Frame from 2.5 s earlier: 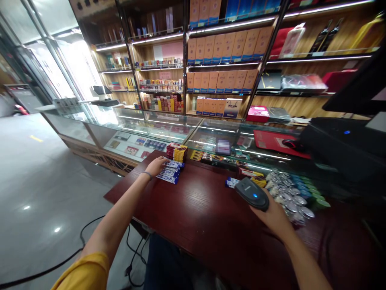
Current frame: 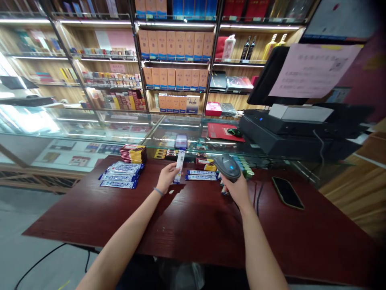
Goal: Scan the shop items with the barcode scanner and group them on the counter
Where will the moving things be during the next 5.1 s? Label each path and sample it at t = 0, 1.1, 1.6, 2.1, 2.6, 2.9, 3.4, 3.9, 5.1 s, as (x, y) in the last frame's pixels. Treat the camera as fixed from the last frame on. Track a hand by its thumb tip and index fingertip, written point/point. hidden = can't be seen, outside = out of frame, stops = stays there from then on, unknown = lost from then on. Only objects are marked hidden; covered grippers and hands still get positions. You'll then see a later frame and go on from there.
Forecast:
dark gray barcode scanner: (228, 167) (202, 179) (204, 177) (203, 178) (203, 179) (203, 179) (212, 172) (230, 168) (205, 176)
blue and white stick packet: (180, 165) (170, 168) (142, 155) (125, 173) (126, 174) (126, 174) hidden hidden hidden
blue and white stick packet: (201, 178) (201, 178) (201, 178) (201, 178) (201, 178) (201, 178) (201, 178) (201, 178) (171, 171)
left hand: (181, 168)/(181, 164) (169, 168)/(172, 166) (145, 160)/(141, 152) (116, 179)/(122, 173) (115, 178)/(122, 173) (114, 179)/(122, 173) (151, 176)/(155, 167) (202, 182)/(205, 173) (170, 170)/(174, 170)
right hand: (220, 174)/(225, 169) (203, 189)/(203, 174) (204, 186)/(205, 173) (202, 187)/(204, 173) (201, 187)/(203, 175) (201, 187)/(203, 174) (208, 181)/(211, 170) (223, 175)/(226, 167) (205, 187)/(207, 172)

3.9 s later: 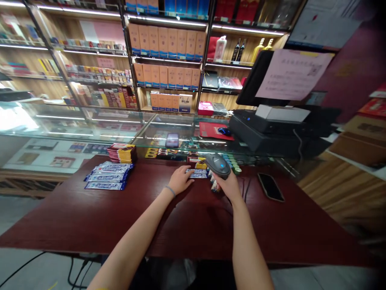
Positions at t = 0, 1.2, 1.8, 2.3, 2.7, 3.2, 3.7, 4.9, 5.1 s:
dark gray barcode scanner: (218, 166) (195, 174) (194, 177) (194, 176) (193, 177) (193, 178) (192, 178) (222, 165) (222, 165)
blue and white stick packet: (198, 176) (162, 170) (162, 170) (140, 156) (103, 160) (111, 173) (111, 173) hidden hidden
left hand: (193, 181)/(196, 171) (161, 170)/(165, 169) (161, 169)/(165, 168) (142, 157)/(139, 151) (103, 166)/(103, 158) (104, 177)/(109, 173) (103, 178)/(111, 172) (192, 177)/(195, 169) (192, 176)/(196, 170)
right hand: (212, 173)/(215, 165) (195, 185)/(197, 170) (194, 188)/(194, 172) (193, 185)/(194, 172) (191, 185)/(193, 173) (191, 186)/(194, 172) (191, 186)/(193, 174) (215, 171)/(219, 168) (215, 171)/(219, 167)

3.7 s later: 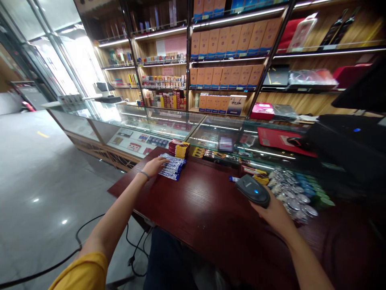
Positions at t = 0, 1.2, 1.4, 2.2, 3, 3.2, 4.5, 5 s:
dark gray barcode scanner: (253, 191) (308, 189) (307, 189) hidden (250, 192) (249, 191) (247, 191) (249, 189)
blue and white stick packet: (233, 179) (233, 179) (254, 185) (219, 170) (212, 169) (210, 168) (169, 168) (172, 166)
left hand: (165, 166)/(170, 163) (250, 189)/(255, 182) (249, 188)/(254, 183) (220, 172)/(221, 169) (210, 172)/(212, 170) (209, 170)/(210, 168) (160, 174)/(166, 170) (169, 175)/(172, 166)
right hand: (250, 200)/(253, 186) (296, 193)/(300, 191) (295, 193)/(301, 190) unknown

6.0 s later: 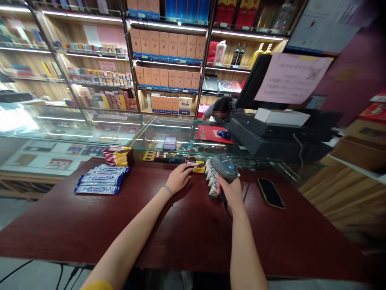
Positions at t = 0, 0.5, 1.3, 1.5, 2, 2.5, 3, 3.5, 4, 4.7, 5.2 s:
dark gray barcode scanner: (224, 168) (222, 168) (202, 172) (185, 182) (177, 190) (181, 186) (184, 183) (187, 181) (189, 180) (216, 169) (230, 168)
yellow and maroon snack packet: (195, 164) (197, 164) (157, 168) (146, 167) (144, 167) (138, 159) (116, 147) (119, 149) stops
left hand: (189, 176)/(195, 169) (194, 171)/(199, 166) (155, 171)/(156, 168) (147, 171)/(146, 168) (153, 172)/(153, 165) (137, 163)/(136, 161) (111, 153)/(117, 146) (115, 156)/(123, 150) (119, 158)/(124, 148) (172, 169)/(174, 159) (198, 176)/(203, 167)
right hand: (216, 174)/(220, 174) (214, 174)/(218, 174) (196, 181)/(201, 174) (185, 192)/(187, 178) (178, 201)/(179, 190) (181, 196)/(182, 185) (183, 192)/(185, 183) (186, 190)/(187, 182) (186, 188)/(189, 179) (208, 176)/(212, 182) (222, 173)/(225, 180)

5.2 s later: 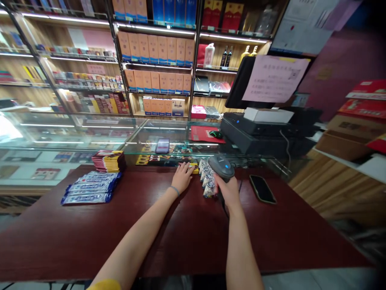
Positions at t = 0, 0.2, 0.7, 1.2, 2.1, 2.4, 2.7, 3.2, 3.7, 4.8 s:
dark gray barcode scanner: (221, 168) (220, 167) (216, 168) (191, 175) (172, 189) (175, 186) (177, 186) (177, 184) (177, 184) (218, 167)
yellow and maroon snack packet: (191, 165) (191, 165) (190, 166) (148, 171) (142, 170) (133, 164) (101, 150) (110, 154) (111, 152) (108, 152)
left hand: (191, 177)/(196, 168) (193, 174)/(197, 168) (185, 171)/(187, 164) (144, 173)/(142, 172) (137, 173)/(136, 173) (129, 169)/(125, 167) (96, 156)/(93, 153) (106, 159)/(112, 154) (113, 160)/(115, 154) (191, 176)/(195, 168)
right hand: (214, 173)/(217, 180) (212, 173)/(215, 179) (209, 174)/(212, 178) (185, 184)/(189, 180) (173, 200)/(174, 188) (175, 197)/(176, 188) (174, 195)/(177, 187) (174, 193)/(177, 187) (174, 193)/(178, 186) (211, 174)/(214, 182)

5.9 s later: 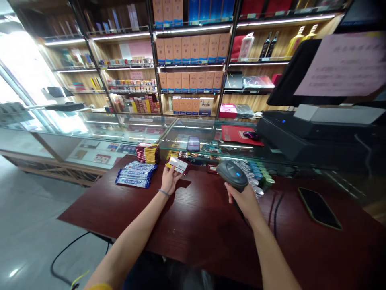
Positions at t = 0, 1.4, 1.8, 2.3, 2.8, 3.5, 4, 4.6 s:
dark gray barcode scanner: (233, 175) (204, 186) (208, 184) (211, 183) (211, 182) (239, 173) (263, 172) (261, 172)
yellow and maroon snack packet: (177, 165) (171, 162) (145, 142) (148, 147) stops
left hand: (175, 164)/(173, 165) (170, 166)/(166, 164) (142, 145)/(141, 142) (147, 148)/(151, 148) (153, 153)/(152, 148) (178, 160)/(177, 154) (228, 179)/(224, 170) (226, 177)/(225, 174)
right hand: (224, 182)/(227, 185) (204, 196)/(206, 189) (207, 194)/(208, 186) (208, 191)/(211, 185) (209, 191)/(211, 185) (231, 180)/(233, 185) (252, 177)/(254, 184) (251, 177)/(255, 189)

